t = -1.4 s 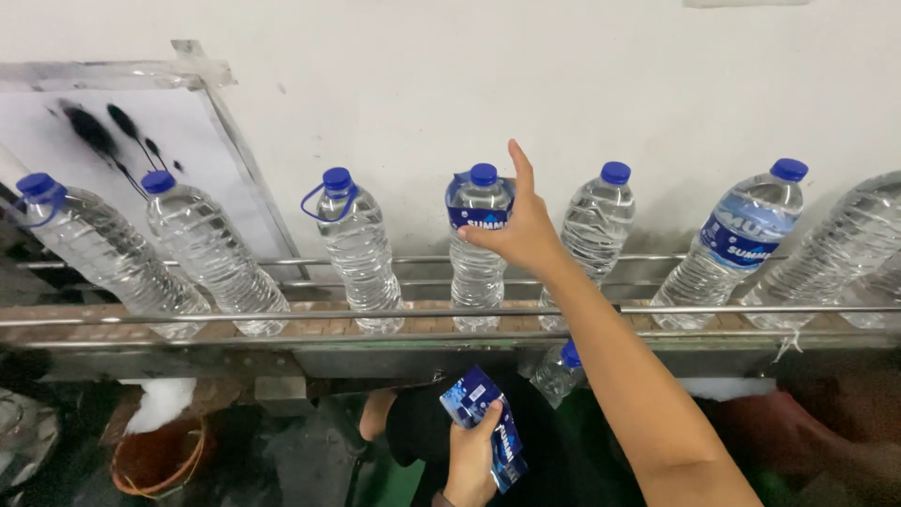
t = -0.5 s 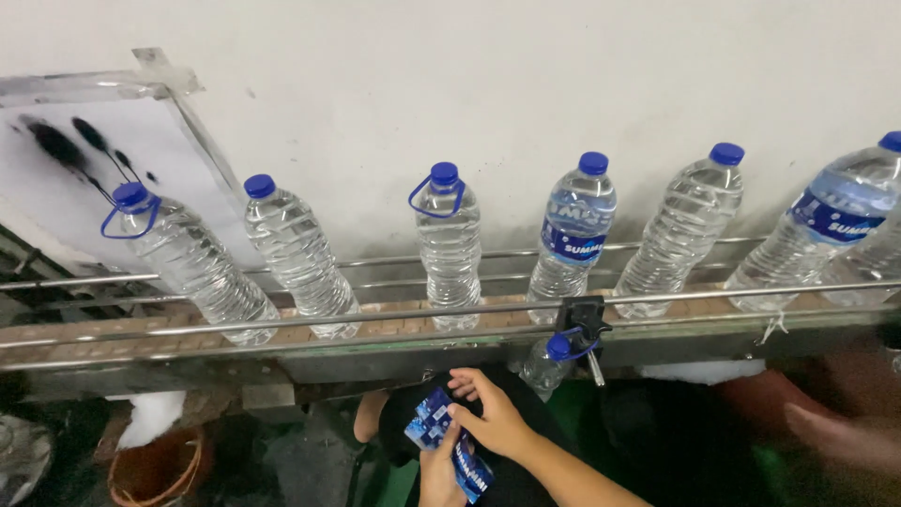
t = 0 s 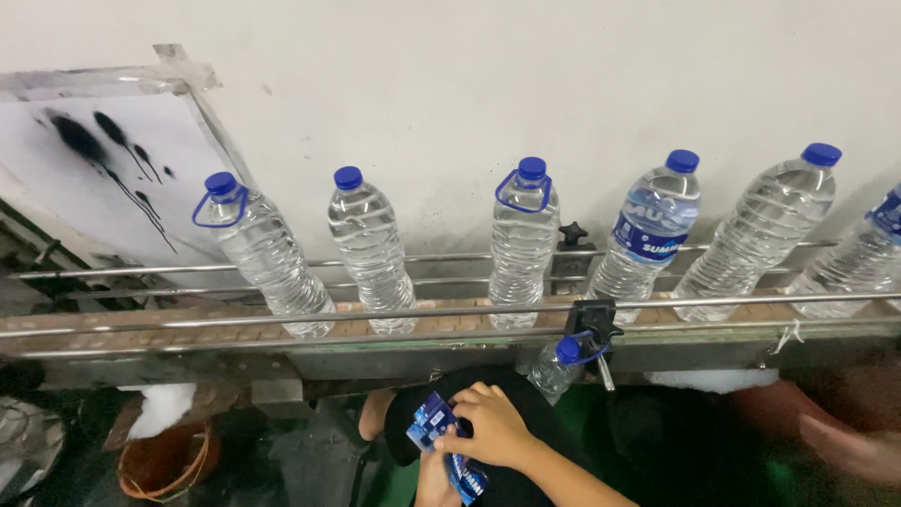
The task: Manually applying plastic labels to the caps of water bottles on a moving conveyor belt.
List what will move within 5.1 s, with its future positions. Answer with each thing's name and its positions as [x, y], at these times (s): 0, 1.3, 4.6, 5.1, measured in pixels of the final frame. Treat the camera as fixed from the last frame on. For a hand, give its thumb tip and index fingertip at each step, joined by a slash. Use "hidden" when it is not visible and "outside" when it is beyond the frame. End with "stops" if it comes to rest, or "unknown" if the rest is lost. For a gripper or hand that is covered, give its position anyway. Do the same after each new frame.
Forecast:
stack of blue plastic labels: [445, 442] [446, 455] [539, 452] [541, 456]
blue Summit label sleeve: hidden [543, 182] outside hidden
left hand: [450, 422]/[453, 409] [442, 434]/[445, 422] [550, 452]/[560, 434] [550, 454]/[561, 435]
right hand: [435, 442]/[452, 421] [523, 211]/[545, 155] unknown

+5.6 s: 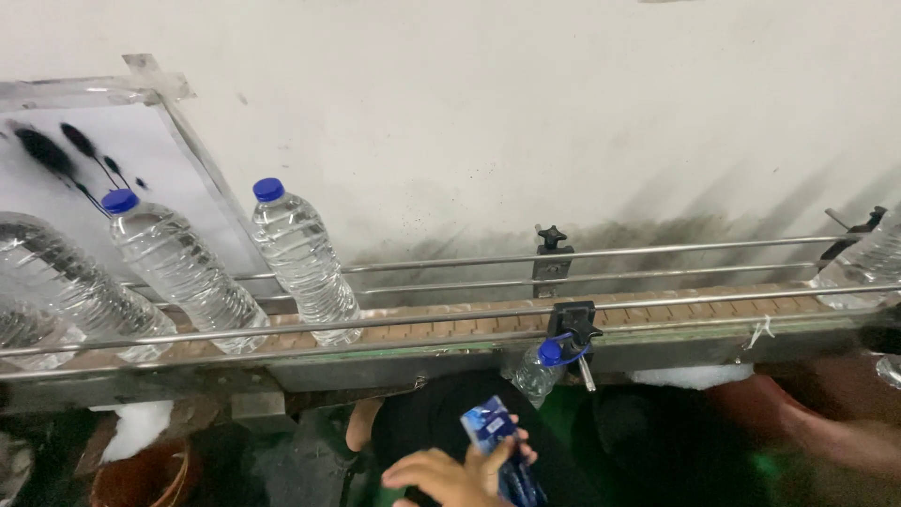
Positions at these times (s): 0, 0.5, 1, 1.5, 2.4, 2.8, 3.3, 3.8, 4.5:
stack of blue plastic labels: [501, 446] [426, 438] [417, 438] [361, 395] [405, 394] [442, 428] [461, 430] [443, 423] [474, 431]
blue Summit label sleeve: hidden hidden [432, 424] [415, 152] [472, 184] [539, 198] [603, 226] [669, 224] [669, 224]
blue Summit label sleeve: hidden hidden hidden hidden hidden hidden hidden [476, 399] [523, 182]
left hand: [512, 436]/[512, 419] [428, 413]/[417, 410] [425, 422]/[421, 413] [382, 373]/[368, 366] [407, 374]/[410, 367] [456, 415]/[434, 415] [475, 421]/[456, 419] [452, 390]/[455, 390] [487, 415]/[474, 415]
right hand: [402, 506]/[381, 489] [442, 425]/[443, 421] [440, 424]/[437, 431] [409, 180]/[404, 166] [458, 208]/[488, 143] [518, 217]/[588, 156] [575, 246]/[659, 204] [484, 408]/[476, 402] [500, 209]/[539, 155]

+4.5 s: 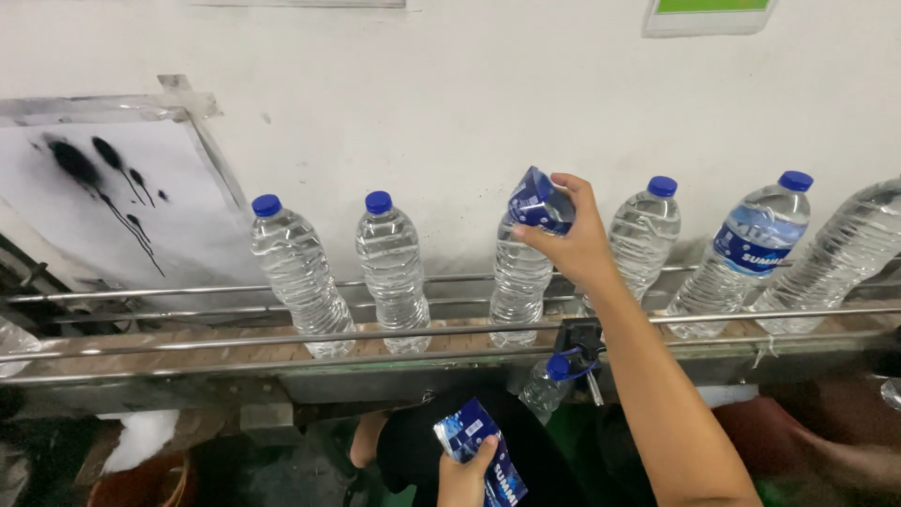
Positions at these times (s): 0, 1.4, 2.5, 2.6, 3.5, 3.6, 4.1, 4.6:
stack of blue plastic labels: [481, 448] [474, 456] [474, 473] [474, 473] [468, 476] [461, 470] [448, 466] [444, 467]
blue Summit label sleeve: [539, 204] [843, 238] [843, 238] [843, 238] hidden hidden hidden hidden
blue Summit label sleeve: hidden [514, 319] [640, 226] [654, 217] [762, 230] stops
left hand: [495, 432]/[481, 432] [480, 426]/[481, 426] [481, 467]/[482, 445] [481, 466]/[483, 445] [486, 455]/[479, 443] [474, 455]/[463, 449] [459, 445]/[455, 440] [445, 443]/[446, 436]
right hand: [515, 229]/[552, 180] [490, 366]/[492, 364] [590, 244]/[667, 194] [604, 230]/[683, 180] [453, 425]/[466, 378] [452, 424]/[451, 386] [446, 439]/[441, 417] [440, 452]/[439, 422]

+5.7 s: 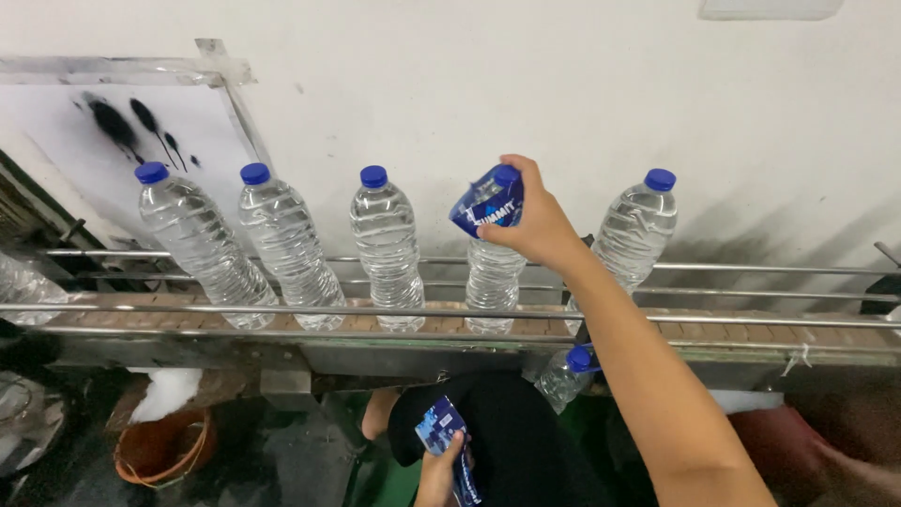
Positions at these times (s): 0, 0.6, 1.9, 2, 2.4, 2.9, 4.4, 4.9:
stack of blue plastic labels: [448, 442] [453, 441] [489, 459] [488, 460] [491, 454] [465, 447] [455, 456] [452, 445]
blue Summit label sleeve: [489, 203] [585, 230] [788, 243] [788, 243] [788, 243] [788, 243] hidden hidden
blue Summit label sleeve: hidden hidden [560, 155] [539, 175] [585, 238] [864, 239] stops
blue Summit label sleeve: hidden hidden hidden hidden hidden hidden [484, 341] [489, 206]
left hand: [459, 426]/[459, 429] [463, 425]/[456, 433] [502, 458]/[508, 442] [504, 460]/[506, 442] [506, 449]/[493, 440] [482, 443]/[481, 442] [446, 432]/[458, 428] [464, 431]/[467, 432]
right hand: [477, 231]/[503, 162] [543, 253]/[622, 196] [534, 192]/[567, 203] [524, 195]/[530, 168] [549, 259]/[619, 199] [479, 410]/[499, 367] [477, 377]/[471, 368] [493, 223]/[520, 160]

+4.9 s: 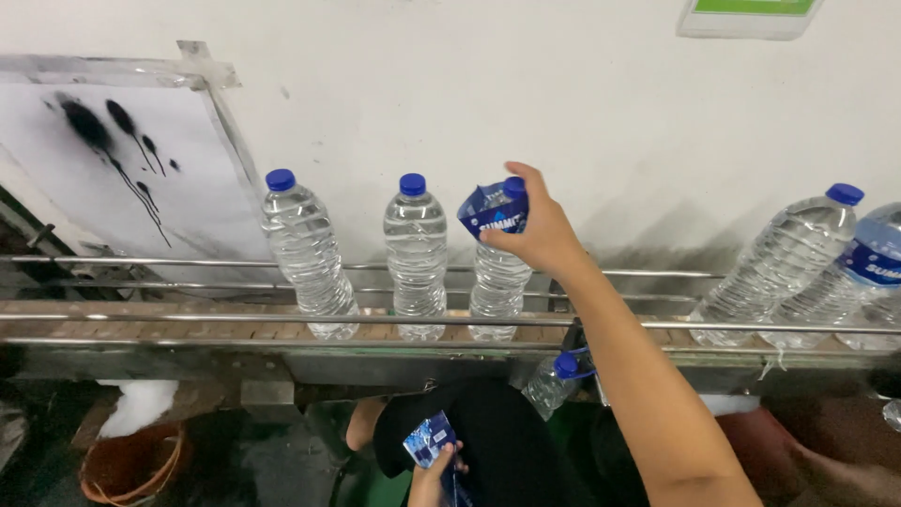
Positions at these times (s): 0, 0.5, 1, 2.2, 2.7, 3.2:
stack of blue plastic labels: [438, 452] [438, 453] [436, 458] [475, 464] [470, 463] [433, 464]
blue Summit label sleeve: [494, 210] [582, 206] [651, 246] [857, 238] stops
blue Summit label sleeve: hidden hidden hidden [596, 181] [646, 251] [701, 245]
left hand: [451, 438]/[454, 440] [451, 439]/[454, 442] [452, 441]/[457, 443] [489, 456]/[494, 449] [484, 456]/[491, 451] [426, 453]/[437, 443]
right hand: [484, 228]/[512, 167] [547, 238]/[607, 173] [602, 267]/[678, 211] [586, 197]/[597, 175] [622, 262]/[699, 227] [428, 455]/[423, 411]

